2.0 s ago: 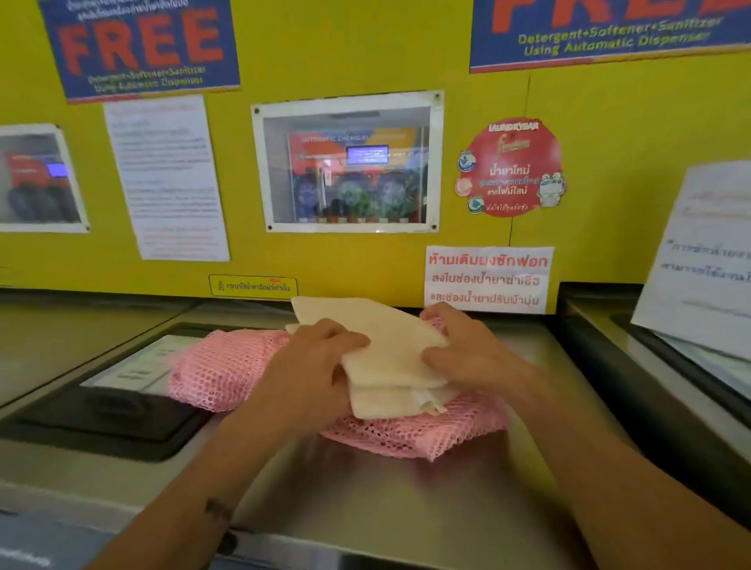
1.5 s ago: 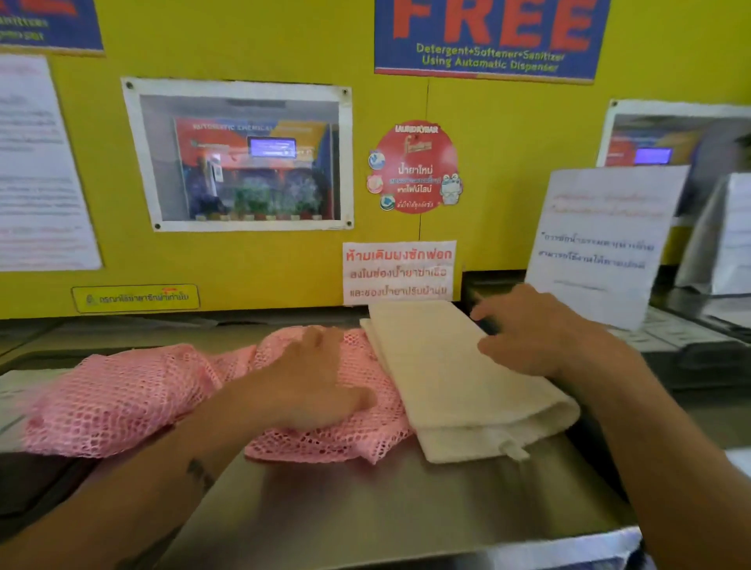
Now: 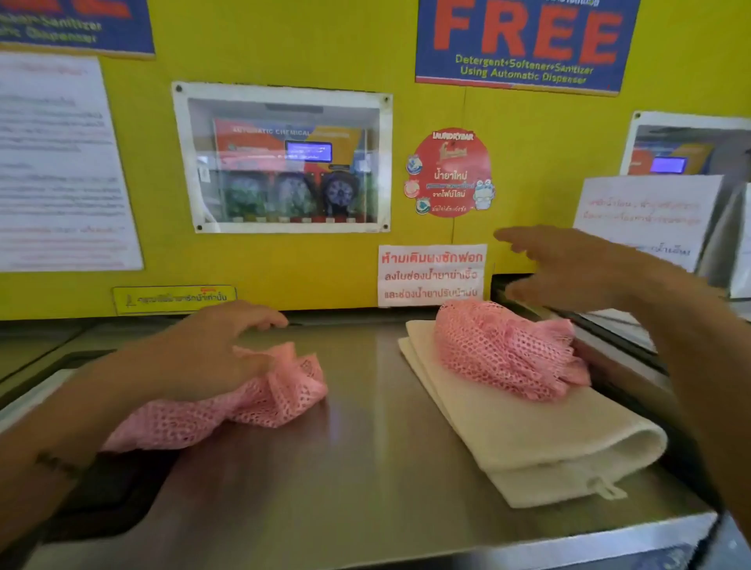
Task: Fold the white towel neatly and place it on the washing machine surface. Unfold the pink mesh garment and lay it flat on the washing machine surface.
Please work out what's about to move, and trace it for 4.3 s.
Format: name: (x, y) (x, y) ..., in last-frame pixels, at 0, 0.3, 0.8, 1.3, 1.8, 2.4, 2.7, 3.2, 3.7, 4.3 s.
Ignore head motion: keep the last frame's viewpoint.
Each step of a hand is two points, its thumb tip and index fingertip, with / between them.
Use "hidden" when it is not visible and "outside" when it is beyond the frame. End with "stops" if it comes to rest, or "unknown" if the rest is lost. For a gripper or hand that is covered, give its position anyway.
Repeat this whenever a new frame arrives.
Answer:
pink mesh garment: (217, 402) (234, 400) (191, 378) (207, 328) (176, 382) (222, 354) (216, 357) (209, 341) (267, 426) (225, 431)
left hand: (279, 366)/(292, 320) (236, 391)/(247, 351) (180, 310)/(199, 293) (115, 234)/(120, 222) (155, 312)/(162, 316) (156, 308)/(170, 312) (212, 381)/(207, 335) (101, 296)/(130, 256) (190, 367)/(181, 338) (152, 303)/(192, 290)
right hand: (490, 297)/(474, 234) (280, 391)/(269, 337) (323, 323)/(304, 301) (352, 262)/(340, 249) (264, 391)/(255, 371) (314, 328)/(307, 319) (283, 383)/(284, 377) (302, 295)/(296, 310) (321, 361)/(334, 366) (303, 393)/(290, 375)

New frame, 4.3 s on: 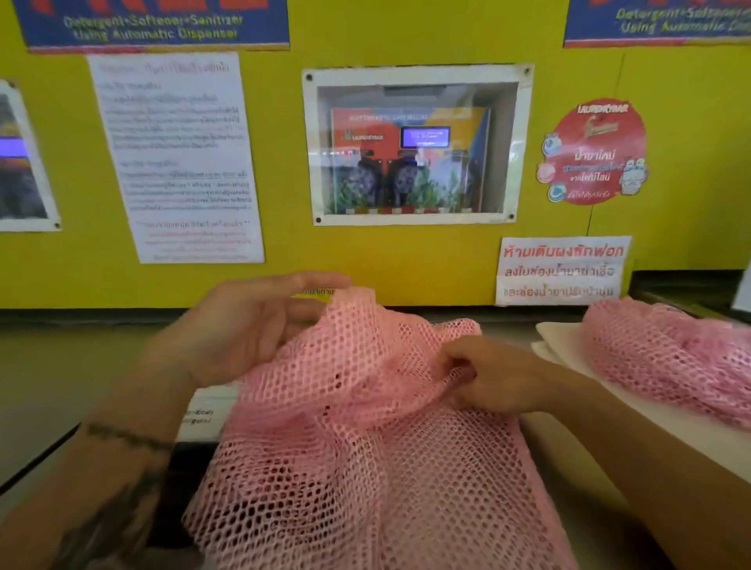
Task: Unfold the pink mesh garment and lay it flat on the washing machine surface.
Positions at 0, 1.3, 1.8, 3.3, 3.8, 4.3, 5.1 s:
pink mesh garment: (381, 435) (417, 415) (359, 386) (396, 405) (366, 394) (340, 465) (338, 447)
left hand: (321, 298)/(349, 284) (332, 354)/(334, 334) (230, 347)/(238, 318) (251, 302)/(248, 285) (191, 424)/(198, 362) (44, 448)/(40, 398) (251, 341)/(234, 342)
right hand: (448, 399)/(430, 378) (420, 365)/(422, 356) (516, 377)/(477, 337) (389, 434)/(375, 373) (234, 477)/(230, 456) (274, 396)/(247, 394) (303, 315)/(287, 306)

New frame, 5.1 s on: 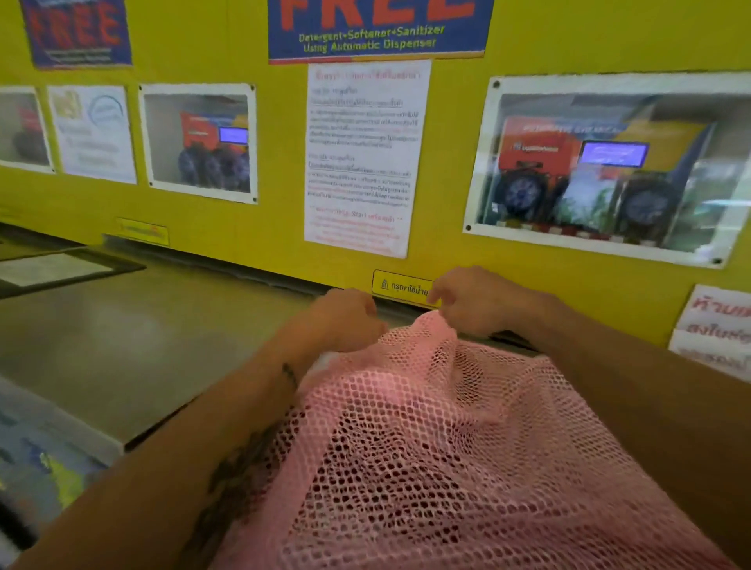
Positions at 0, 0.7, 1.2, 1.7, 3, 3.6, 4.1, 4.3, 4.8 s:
pink mesh garment: (452, 458) (421, 427) (444, 475) (443, 492) (469, 453) (528, 489) (493, 460) (482, 459) (493, 466)
left hand: (390, 331)/(371, 327) (382, 328)/(372, 312) (368, 323)/(366, 313) (322, 457)/(309, 372) outside outside/(726, 518) (572, 415)/(546, 363) (533, 425)/(500, 378) (545, 397)/(521, 359)
right hand: (442, 319)/(425, 306) (408, 305)/(408, 282) (429, 381)/(424, 344) (340, 521)/(347, 391) outside/(710, 508) (723, 543)/(685, 468) (587, 434)/(596, 406) (585, 430)/(603, 398) (689, 413)/(673, 356)

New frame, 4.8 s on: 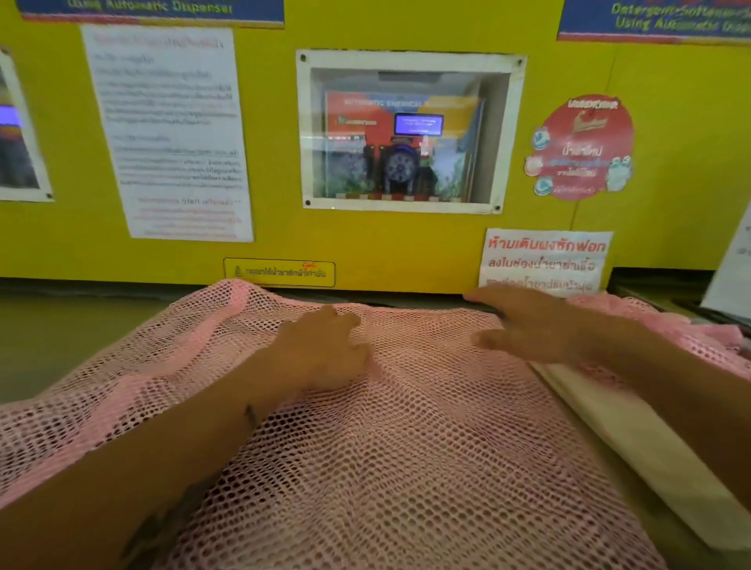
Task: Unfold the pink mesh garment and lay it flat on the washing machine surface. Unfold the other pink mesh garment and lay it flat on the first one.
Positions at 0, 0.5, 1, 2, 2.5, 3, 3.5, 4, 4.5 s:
pink mesh garment: (663, 335) (680, 359) (692, 347) (488, 392) (525, 411) (584, 394) (628, 398) (495, 402) (423, 403)
left hand: (379, 343)/(364, 316) (490, 346)/(476, 324) (568, 308)/(558, 293) (464, 414)/(463, 411) (441, 323)/(406, 349) (476, 303)/(476, 305) (534, 300)/(549, 241) (320, 342)/(284, 269) (264, 401)/(292, 349)
right hand: (474, 327)/(467, 287) (649, 348)/(630, 315) (604, 276)/(595, 245) (557, 330)/(538, 332) (529, 322)/(506, 293) (665, 301)/(637, 298) (559, 303)/(522, 286) (443, 271)/(415, 262) (349, 339)/(320, 338)

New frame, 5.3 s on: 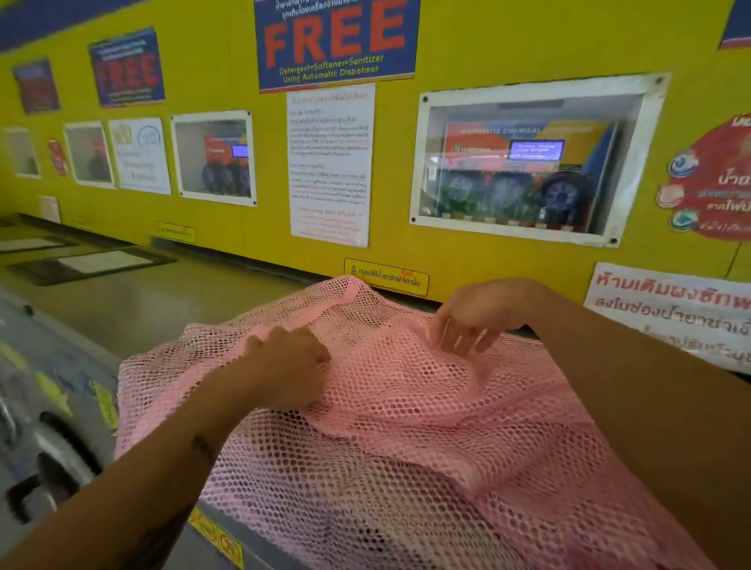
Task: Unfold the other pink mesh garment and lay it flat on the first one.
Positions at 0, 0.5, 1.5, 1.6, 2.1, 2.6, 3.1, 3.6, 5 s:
pink mesh garment: (334, 464) (334, 464) (334, 464) (334, 464) (334, 464) (334, 464) (334, 464) (334, 464) (356, 456)
pink mesh garment: (458, 411) (440, 414) (382, 368) (355, 362) (288, 360) (309, 381) (353, 401) (399, 409) (380, 420)
left hand: (319, 372)/(333, 357) (332, 322)/(335, 332) (257, 338)/(279, 315) (222, 337)/(247, 306) (140, 343)/(161, 305) (265, 332)/(273, 326) (332, 334)/(352, 316) outside/(529, 505) outside/(559, 516)
right hand: (449, 327)/(434, 342) (402, 341)/(386, 344) (423, 224)/(415, 211) (407, 221)/(401, 206) (326, 246)/(324, 217) (309, 305)/(320, 319) (458, 327)/(453, 312) (597, 484)/(561, 458) (632, 425)/(564, 383)

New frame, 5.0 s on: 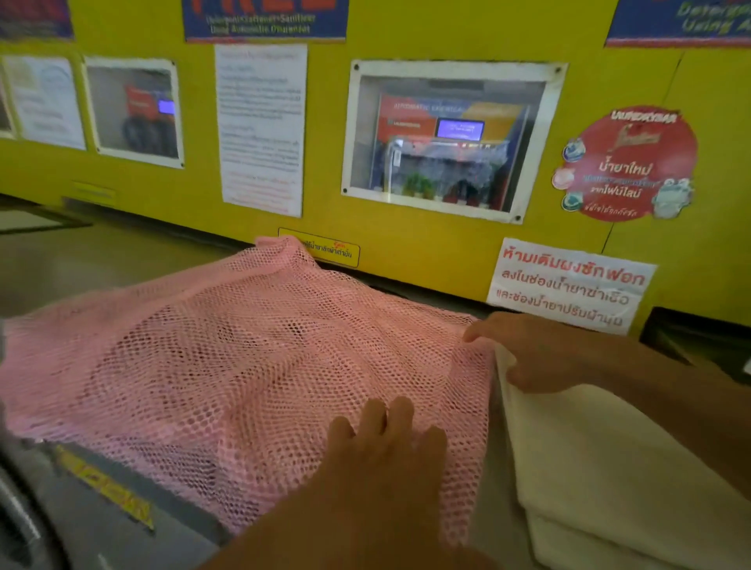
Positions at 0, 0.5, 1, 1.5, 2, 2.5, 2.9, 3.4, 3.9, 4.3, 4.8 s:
pink mesh garment: (258, 405) (259, 395) (226, 362) (204, 345) (186, 346) (182, 346) (163, 348) (76, 333) (104, 318) (100, 298) (111, 297)
pink mesh garment: (282, 370) (274, 364) (225, 338) (164, 321) (163, 329) (172, 333) (156, 336) (78, 326) (104, 311) (101, 291) (112, 291)
left hand: (467, 526)/(431, 445) (402, 509)/(448, 444) (287, 430)/(343, 373) (52, 298)/(83, 250) (130, 287)/(159, 266) (157, 291)/(180, 283) (168, 299)/(179, 289) (61, 343)/(92, 320) (70, 409)/(88, 323) (37, 371)/(60, 323) (40, 346)/(62, 331)
right hand: (511, 374)/(462, 341) (476, 361)/(436, 328) (409, 289)/(380, 239) (250, 213)/(228, 190) (226, 277)/(237, 268) (253, 281)/(261, 276) (190, 320)/(198, 312) (66, 385)/(94, 304) (102, 417)/(74, 318) (133, 367)/(91, 306) (106, 347)/(120, 324)

